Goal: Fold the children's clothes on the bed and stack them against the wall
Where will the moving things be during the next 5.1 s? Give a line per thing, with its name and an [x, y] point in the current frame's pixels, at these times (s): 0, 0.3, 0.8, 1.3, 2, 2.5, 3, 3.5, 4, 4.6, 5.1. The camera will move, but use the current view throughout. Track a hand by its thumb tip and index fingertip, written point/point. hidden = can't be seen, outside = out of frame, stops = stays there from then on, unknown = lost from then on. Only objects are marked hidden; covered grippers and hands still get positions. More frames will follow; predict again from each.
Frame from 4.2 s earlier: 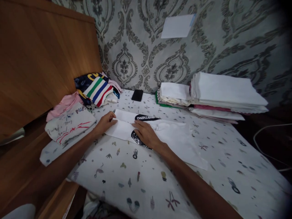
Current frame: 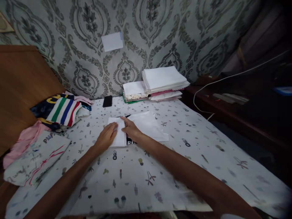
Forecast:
left hand: [116, 130]/[119, 126] [121, 133]/[122, 126] [124, 134]/[125, 127] [113, 123]/[113, 117] [111, 131]/[108, 128] [108, 148]/[109, 142] [105, 152]/[111, 145] [99, 155]/[102, 156] [106, 148]/[106, 150] [104, 149]/[104, 152] [104, 147]/[106, 149]
right hand: [122, 129]/[119, 116] [126, 125]/[122, 119] [119, 121]/[116, 120] [118, 125]/[118, 121] [126, 124]/[122, 118] [116, 147]/[112, 142] [115, 140]/[114, 141] [116, 145]/[111, 142] [114, 140]/[112, 142] [114, 142]/[110, 142] [113, 143]/[110, 142]

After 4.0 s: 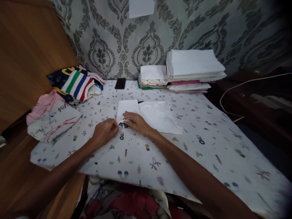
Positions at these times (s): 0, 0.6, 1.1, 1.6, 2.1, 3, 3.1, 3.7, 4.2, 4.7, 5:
left hand: [116, 126]/[115, 128] [114, 127]/[113, 130] [114, 126]/[115, 127] [114, 126]/[114, 128] [114, 124]/[112, 129] [115, 107]/[118, 108] [119, 101]/[119, 101] [125, 101]/[124, 101] [124, 97]/[121, 98] [122, 107]/[117, 110] [136, 105]/[131, 104]
right hand: [124, 121]/[122, 122] [123, 123]/[120, 122] [122, 124]/[119, 122] [123, 125]/[119, 123] [118, 125]/[118, 128] [125, 123]/[124, 122] [126, 122]/[124, 120] [126, 114]/[128, 107] [126, 114]/[130, 107] [137, 106]/[135, 100] [155, 103]/[151, 101]

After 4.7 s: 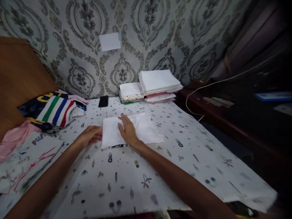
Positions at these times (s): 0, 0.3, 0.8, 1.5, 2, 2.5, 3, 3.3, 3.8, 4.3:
white T-shirt with black print: [129, 130] [129, 129] [145, 129] [144, 129] [141, 129] [143, 129] [144, 129] [144, 128] [145, 129] [133, 130]
left hand: [105, 127]/[102, 130] [118, 124]/[114, 122] [143, 125]/[142, 118] [150, 131]/[147, 122] [132, 113]/[130, 112] [132, 112]/[130, 114] [136, 126]/[132, 128] [135, 143]/[131, 142] [133, 131]/[129, 134] [121, 124]/[119, 124]
right hand: [119, 124]/[117, 117] [136, 117]/[132, 116] [148, 119]/[141, 113] [146, 118]/[141, 111] [142, 121]/[141, 115] [141, 122]/[141, 116] [140, 122]/[140, 116] [140, 122]/[140, 116] [144, 118]/[142, 114] [144, 123]/[145, 121]

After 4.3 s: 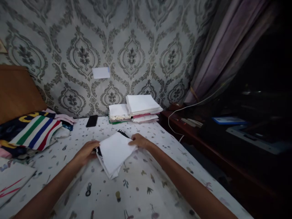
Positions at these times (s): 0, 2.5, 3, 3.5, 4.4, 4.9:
white T-shirt with black print: [116, 152] [117, 109] stops
white garment with colorful doodles: [11, 181] [11, 181] outside [52, 177] [90, 180] [106, 154]
left hand: [104, 145]/[103, 145] [111, 132]/[113, 127] [12, 186]/[12, 184] [52, 164]/[55, 163] [85, 180]/[85, 177] unknown
right hand: [129, 143]/[130, 141] [117, 110]/[118, 108] unknown

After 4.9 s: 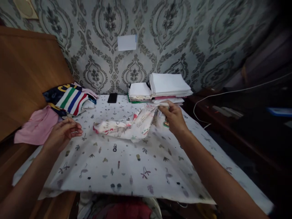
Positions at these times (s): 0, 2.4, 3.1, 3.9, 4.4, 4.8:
white garment with colorful doodles: [135, 125] [120, 140] [122, 146] [121, 141] [128, 137] [128, 137]
right hand: [157, 106]/[159, 107] [158, 185]/[144, 181] [129, 107]/[132, 108] [142, 117]/[138, 116] [147, 105]/[148, 103] [157, 132]/[158, 133]

